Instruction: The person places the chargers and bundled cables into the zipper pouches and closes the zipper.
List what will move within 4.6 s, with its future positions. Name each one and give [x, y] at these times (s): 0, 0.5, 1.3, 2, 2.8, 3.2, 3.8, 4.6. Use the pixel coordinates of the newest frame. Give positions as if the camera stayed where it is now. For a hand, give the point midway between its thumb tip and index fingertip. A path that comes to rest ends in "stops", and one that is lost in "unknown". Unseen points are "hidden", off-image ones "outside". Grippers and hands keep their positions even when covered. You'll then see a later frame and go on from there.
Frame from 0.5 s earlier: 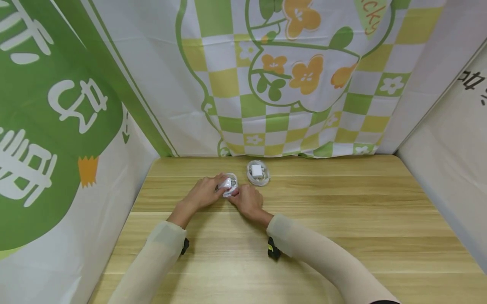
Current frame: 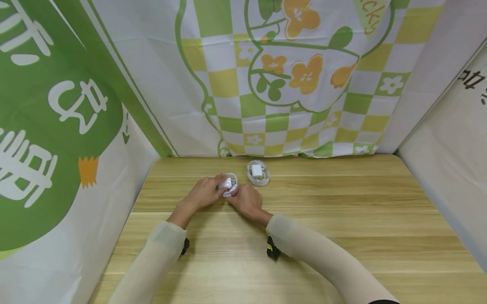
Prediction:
left hand: [222, 181] [222, 181] [222, 181] [222, 183] [229, 188] [227, 189] stops
right hand: [224, 198] [226, 196] [231, 194] [235, 192] [235, 197] [236, 197] [240, 191] [237, 189]

